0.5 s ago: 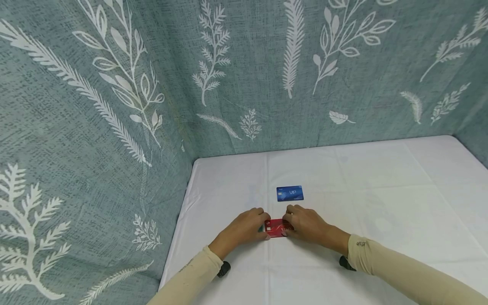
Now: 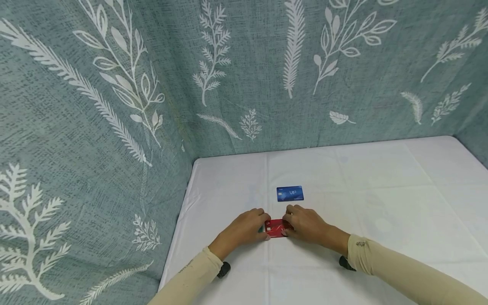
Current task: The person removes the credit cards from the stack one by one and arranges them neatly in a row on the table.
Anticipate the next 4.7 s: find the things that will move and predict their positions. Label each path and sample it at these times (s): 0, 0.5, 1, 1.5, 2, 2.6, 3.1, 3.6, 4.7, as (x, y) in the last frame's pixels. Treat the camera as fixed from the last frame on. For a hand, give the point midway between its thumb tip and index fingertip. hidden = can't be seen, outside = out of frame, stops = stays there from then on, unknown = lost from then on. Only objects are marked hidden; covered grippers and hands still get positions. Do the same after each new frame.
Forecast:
left hand: (260, 227) (260, 227) (261, 223) (263, 214) (264, 206) (266, 200) (268, 197) (270, 195) (273, 194)
right hand: (272, 224) (273, 224) (276, 220) (285, 205) (289, 200) (288, 196) (288, 194) stops

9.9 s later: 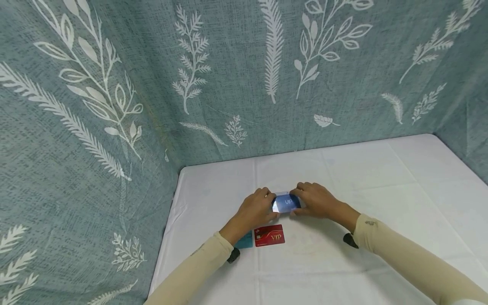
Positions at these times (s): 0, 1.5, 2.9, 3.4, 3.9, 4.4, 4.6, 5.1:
dark blue card: (287, 202) (295, 212) (298, 218) (298, 220) (300, 225) (299, 228) stops
left hand: (267, 204) (274, 213) (275, 218) (275, 221) (277, 225) (277, 228) stops
right hand: (280, 202) (289, 210) (292, 216) (292, 219) (293, 222) (293, 226) stops

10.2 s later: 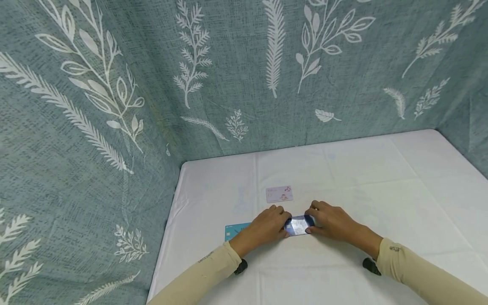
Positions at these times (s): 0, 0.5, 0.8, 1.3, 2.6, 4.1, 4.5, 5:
left hand: (279, 224) (279, 223) (279, 224) (278, 224) (261, 203) (259, 196) stops
right hand: (295, 221) (295, 221) (295, 221) (294, 221) (280, 199) (275, 194) stops

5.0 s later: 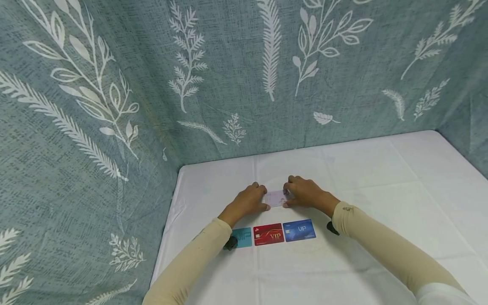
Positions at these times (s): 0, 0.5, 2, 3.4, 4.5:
left hand: (258, 198) (258, 199) (259, 199) (262, 200) (267, 203)
right hand: (273, 197) (273, 197) (272, 198) (275, 198) (282, 201)

